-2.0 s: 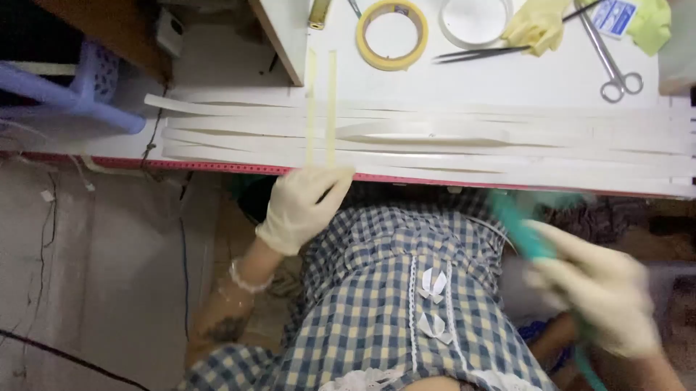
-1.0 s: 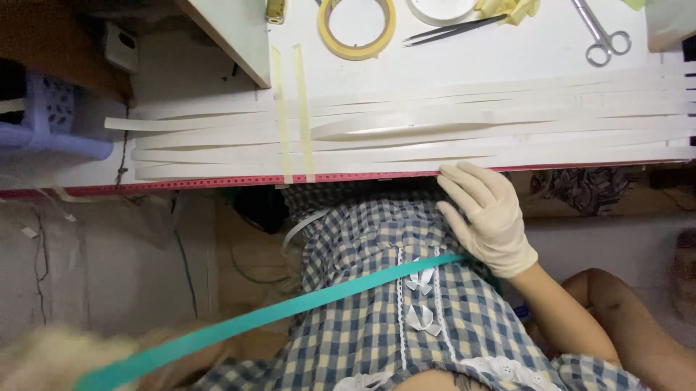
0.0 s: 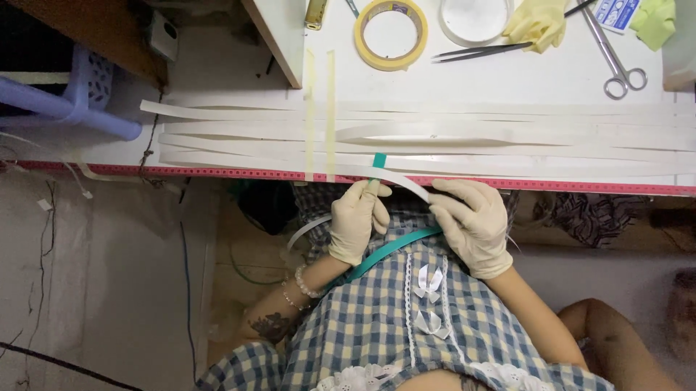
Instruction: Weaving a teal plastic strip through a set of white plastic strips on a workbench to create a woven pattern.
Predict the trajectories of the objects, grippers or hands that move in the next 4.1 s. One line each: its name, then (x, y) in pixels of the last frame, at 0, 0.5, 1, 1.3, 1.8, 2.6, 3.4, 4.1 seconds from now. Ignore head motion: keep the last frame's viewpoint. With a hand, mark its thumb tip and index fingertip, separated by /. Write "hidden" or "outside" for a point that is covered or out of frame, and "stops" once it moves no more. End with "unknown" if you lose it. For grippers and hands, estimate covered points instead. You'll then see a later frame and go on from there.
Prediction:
teal plastic strip: (381, 253) (380, 258) (358, 269) (360, 267) (354, 272) (341, 283) stops
white plastic strip: (419, 133) (419, 133) (407, 119) (414, 121) (408, 127) (408, 128) (417, 108) (406, 127)
left hand: (375, 185)/(389, 192) (372, 184)/(381, 187) (347, 190)/(344, 172) (374, 165)/(367, 136) (365, 146)/(361, 123) (387, 173)/(394, 166) (387, 159)/(383, 163) (355, 182)/(353, 147)
right hand: (433, 205)/(427, 197) (376, 159)/(374, 144) (379, 141)/(377, 132) (385, 154)/(381, 144) (417, 151)/(418, 131) (424, 153)/(426, 139) (402, 144)/(408, 119) (398, 150)/(399, 137)

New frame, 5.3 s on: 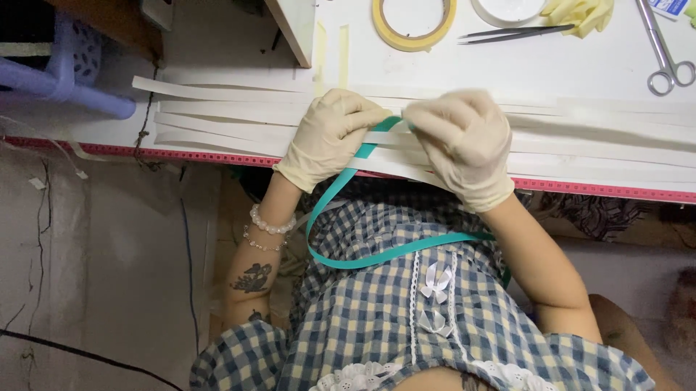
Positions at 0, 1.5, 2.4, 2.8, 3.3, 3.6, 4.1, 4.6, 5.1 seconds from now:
teal plastic strip: (337, 264) (332, 278) (330, 279) (329, 277) (328, 278) (331, 275) (338, 286) (330, 280) (327, 280)
white plastic strip: hidden (401, 103) (404, 102) (402, 107) (398, 106) (412, 100) (617, 135) (431, 124) (385, 112)
left hand: (370, 122)/(385, 118) (379, 116)/(369, 101) (376, 124)/(372, 101) (372, 112)/(370, 90) (369, 108)/(365, 86) (378, 119)/(396, 92) (412, 147)/(407, 114) (400, 136)/(383, 105) (400, 135)/(378, 102)
right hand: (418, 123)/(408, 115) (412, 102)/(423, 90) (415, 117)/(433, 100) (422, 121)/(430, 101) (415, 117)/(422, 93) (418, 106)/(422, 89) (422, 92)/(423, 80) (415, 124)/(417, 116) (392, 97)/(393, 84)

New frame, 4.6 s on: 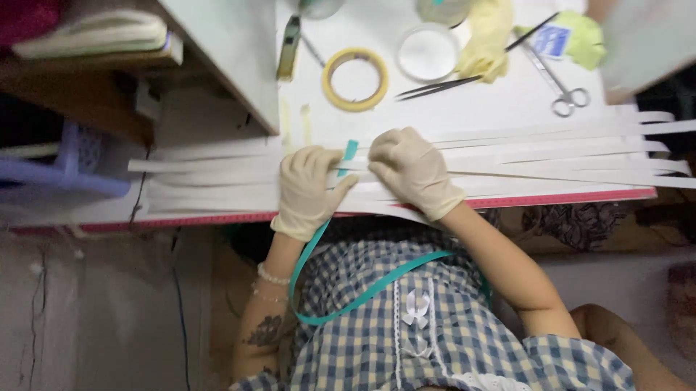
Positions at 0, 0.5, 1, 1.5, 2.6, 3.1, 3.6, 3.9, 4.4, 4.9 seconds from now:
teal plastic strip: (315, 320) (312, 320) (321, 310) (326, 312) (327, 310) stops
black tweezers: (438, 87) (438, 87) (438, 87) (438, 87) (438, 87) (438, 87) (438, 87) (438, 87) (438, 87) (417, 81)
white plastic strip: (364, 165) (328, 161) stops
left hand: (359, 180)/(340, 156) (358, 178)/(335, 154) (351, 177)/(330, 144) (351, 182)/(324, 140) (349, 189)/(322, 131) (331, 164)/(317, 126) (285, 183)/(290, 168) (350, 199)/(344, 162) stops
right hand: (370, 167)/(371, 161) (345, 149)/(345, 139) (327, 128)/(319, 120) (353, 154)/(346, 130) (345, 146)/(342, 135) (325, 131)/(317, 123) (340, 122)/(317, 133) (370, 118)/(347, 128) (417, 93)/(406, 80) (416, 80)/(403, 76)

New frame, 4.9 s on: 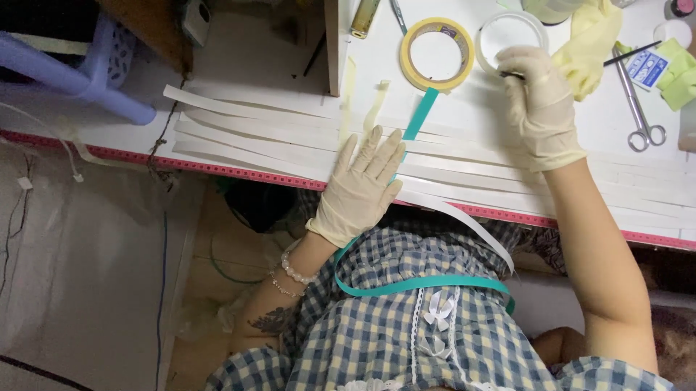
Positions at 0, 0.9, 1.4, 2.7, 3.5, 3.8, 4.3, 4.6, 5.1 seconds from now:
black tweezers: (509, 74) (401, 77) (390, 73) (494, 107) (559, 204) (562, 221) (565, 225) (562, 227) (538, 225)
strip of yellow masking tape: (375, 109) (373, 112) (369, 113) (385, 87) stops
left hand: (401, 182)/(407, 145) (404, 185)/(413, 153) (403, 185)/(415, 152) (427, 158)/(382, 85) (407, 135)/(373, 76) (375, 163)/(367, 90) (389, 262)/(360, 158) (392, 261)/(361, 159) (403, 153)/(391, 123)
right hand: (515, 73)/(503, 65) (410, 75)/(412, 73) (396, 73)/(403, 70) (469, 103)/(465, 94) (544, 204)/(529, 193) (545, 215)/(534, 206) (550, 225)/(538, 213) (547, 225)/(537, 211) (511, 214)/(514, 207)

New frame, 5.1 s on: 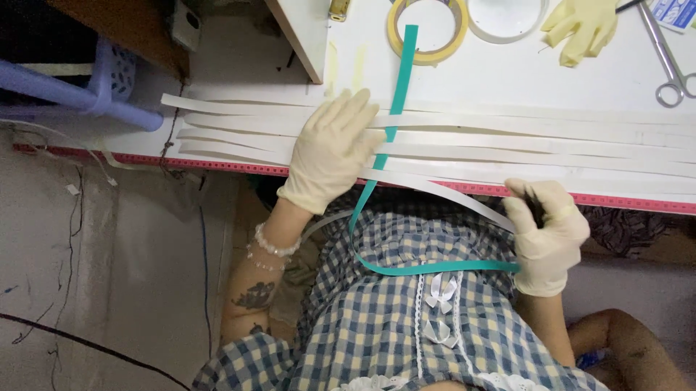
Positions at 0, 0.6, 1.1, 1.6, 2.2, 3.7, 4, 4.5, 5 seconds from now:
teal plastic strip: (364, 264) (377, 259) (394, 257) (363, 272) (338, 282) (355, 265) (389, 250) (468, 204) (456, 209)
black tweezers: (532, 203) (507, 64) (540, 71) stops
left hand: (385, 138)/(375, 107) (389, 70)/(391, 38) (399, 91)/(400, 71) (414, 104)/(414, 71) (416, 116)/(428, 107) (402, 128)/(405, 112) (348, 149)/(355, 131) (435, 226)/(422, 212) (476, 219)/(484, 241)
right hand: (509, 192)/(513, 184) (506, 69)/(505, 59) (422, 116)/(440, 78) (430, 108)/(444, 104) (440, 102)/(441, 88) (431, 98)/(419, 93) (421, 100)/(414, 92) (372, 110)/(408, 97) (377, 94)/(410, 93)

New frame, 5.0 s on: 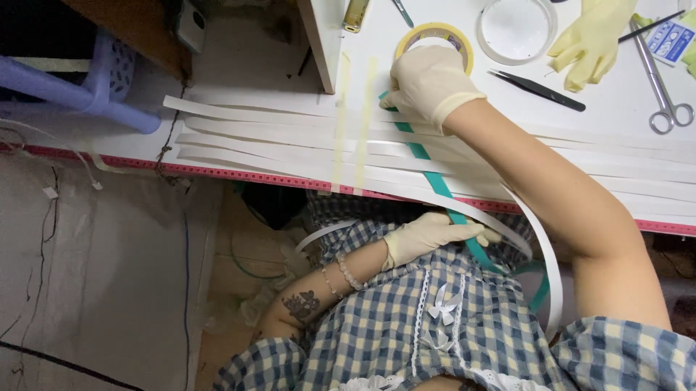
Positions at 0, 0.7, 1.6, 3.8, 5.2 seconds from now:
teal plastic strip: (457, 217) (380, 216) (375, 212) (375, 174) (375, 165)
cup holding tools: hidden hidden hidden outside (651, 6)
left hand: (481, 227)/(487, 249) (388, 194)/(396, 220) (387, 230)/(391, 262) (377, 205)/(391, 231) (373, 209)/(390, 233)
right hand: (381, 103)/(413, 103) (382, 122)/(383, 106) (378, 97)/(390, 40) outside (620, 3)/outside

